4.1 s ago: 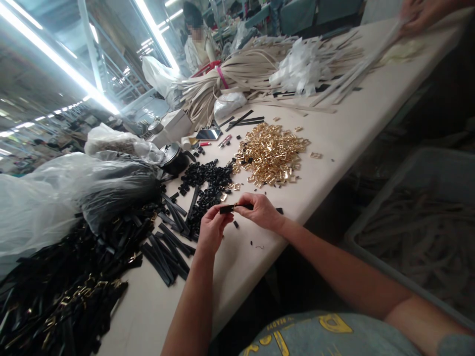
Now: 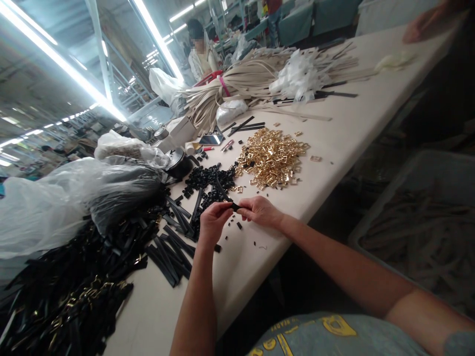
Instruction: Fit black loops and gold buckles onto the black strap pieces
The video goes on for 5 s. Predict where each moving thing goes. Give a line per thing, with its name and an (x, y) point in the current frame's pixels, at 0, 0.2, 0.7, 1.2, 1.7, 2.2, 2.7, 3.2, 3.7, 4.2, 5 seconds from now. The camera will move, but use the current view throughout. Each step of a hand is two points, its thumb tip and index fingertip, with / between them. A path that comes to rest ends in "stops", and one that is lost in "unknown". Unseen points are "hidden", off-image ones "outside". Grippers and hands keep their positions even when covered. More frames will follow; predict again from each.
black strap piece: (229, 202) (225, 198) (229, 197) (229, 191) (221, 200) (224, 201) (224, 202) (224, 203) (219, 202) stops
left hand: (234, 211)/(231, 205) (235, 213)/(233, 207) (238, 210)/(237, 205) (237, 209)/(235, 203) (228, 202)/(228, 206) (236, 205)/(235, 204) (231, 202)/(232, 206) (234, 206)/(236, 201) (233, 205)/(235, 202) (237, 208)/(235, 204) (225, 202)/(226, 205)
right hand: (237, 211)/(242, 217) (237, 210)/(242, 217) (241, 210)/(236, 212) (237, 207)/(233, 207) (241, 210)/(241, 215) (240, 206)/(241, 213) (240, 210)/(242, 216) (240, 208)/(243, 215) (239, 209)/(240, 215) (242, 207)/(243, 213) (237, 198)/(234, 203)

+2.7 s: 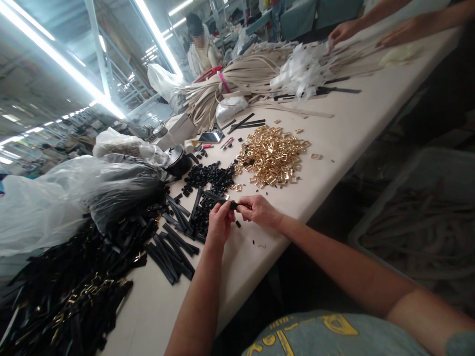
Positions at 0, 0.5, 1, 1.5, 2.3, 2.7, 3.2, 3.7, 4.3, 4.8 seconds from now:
black strap piece: (222, 201) (222, 201) (217, 201) (220, 204) (218, 202) (137, 250) hidden hidden hidden hidden
black strap piece: hidden hidden hidden hidden hidden hidden hidden hidden (157, 256) (203, 218)
left hand: (230, 201)/(230, 204) (232, 204)/(234, 199) (231, 204)/(233, 201) (235, 206)/(233, 202) (223, 201)/(224, 203) (139, 243)/(142, 241) (76, 301)/(89, 291) (178, 236)/(169, 225) (149, 236)/(149, 235) (200, 215)/(199, 217)
right hand: (238, 208)/(240, 215) (238, 206)/(241, 213) (237, 207)/(239, 214) (240, 205)/(241, 212) (235, 196)/(232, 202) (234, 201)/(232, 201) (232, 208)/(233, 206) (231, 208)/(232, 208) (232, 208)/(232, 209) (220, 225)/(217, 225)

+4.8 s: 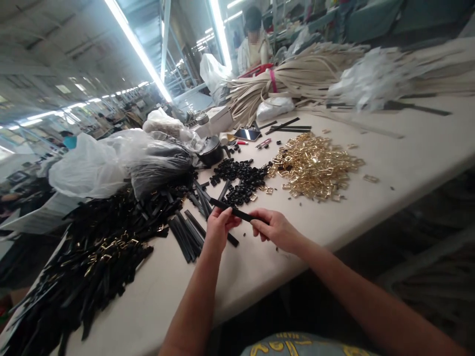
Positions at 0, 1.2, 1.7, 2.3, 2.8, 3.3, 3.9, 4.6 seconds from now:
black strap piece: (232, 211) (269, 210) (277, 214) (273, 228) (279, 220) (285, 226) (305, 225) (305, 225)
small black loop: hidden hidden hidden (259, 229) (257, 215) (257, 220) (267, 217) (267, 217)
left hand: (231, 207)/(227, 209) (245, 214)/(251, 217) (258, 230)/(257, 227) (259, 230)/(258, 230) (263, 233)/(262, 236) (258, 220)/(258, 228) (245, 217)/(246, 222) (239, 202)/(238, 202)
right hand: (250, 223)/(245, 221) (266, 202)/(266, 199) (294, 192)/(304, 170) (265, 230)/(265, 229) (273, 220)/(272, 222) (265, 226)/(261, 219) (271, 220)/(270, 221) (272, 219)/(270, 220)

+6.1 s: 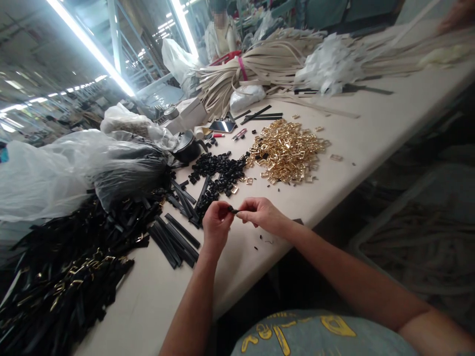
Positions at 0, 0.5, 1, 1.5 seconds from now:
left hand: (233, 211)/(228, 208) (237, 209)/(233, 207) (250, 217)/(244, 215) (235, 213)/(232, 214)
right hand: (237, 214)/(239, 217) (242, 210)/(243, 212) (244, 212)/(238, 199) (248, 214)/(251, 219)

